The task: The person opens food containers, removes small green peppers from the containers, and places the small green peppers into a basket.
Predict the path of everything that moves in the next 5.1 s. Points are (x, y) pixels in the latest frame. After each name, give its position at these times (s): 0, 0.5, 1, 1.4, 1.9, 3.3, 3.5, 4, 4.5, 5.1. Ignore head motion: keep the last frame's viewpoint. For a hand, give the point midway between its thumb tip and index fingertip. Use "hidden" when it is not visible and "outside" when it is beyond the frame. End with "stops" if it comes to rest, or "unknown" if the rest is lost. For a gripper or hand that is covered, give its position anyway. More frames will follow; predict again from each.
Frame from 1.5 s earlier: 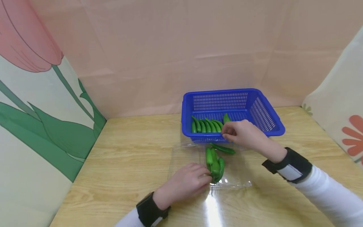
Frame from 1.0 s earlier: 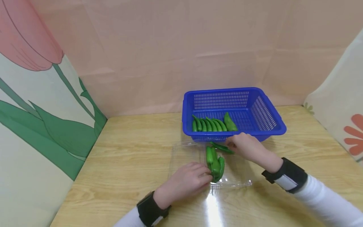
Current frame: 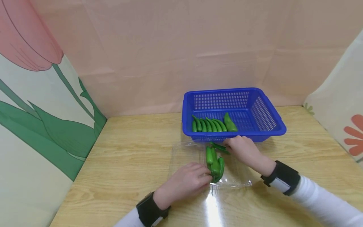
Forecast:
slender dark green pepper: (221, 148) (221, 149) (221, 150) (221, 150) (220, 150) (222, 150) (223, 143) (227, 126) (229, 113) (228, 104)
right hand: (235, 147) (234, 150) (235, 152) (234, 153) (231, 155) (231, 150) (232, 144) (236, 126) (238, 115) (237, 105)

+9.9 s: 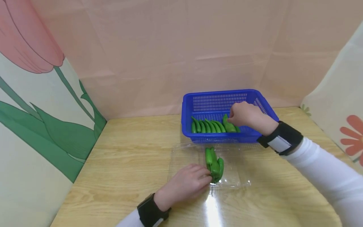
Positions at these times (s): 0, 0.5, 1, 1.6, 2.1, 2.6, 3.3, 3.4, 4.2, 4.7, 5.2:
slender light green pepper: (209, 158) (209, 158) (209, 158) (209, 158) (209, 159) (210, 159) (214, 157) (215, 156) (221, 145) (226, 140) (228, 127)
right hand: (242, 122) (231, 136) (223, 147) (217, 155) (216, 157) (217, 159) (224, 159) (225, 159) (231, 149) (237, 143) (239, 130)

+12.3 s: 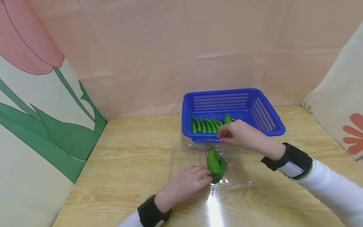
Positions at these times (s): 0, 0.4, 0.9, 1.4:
right hand: (230, 140) (229, 157) (234, 162) (233, 164)

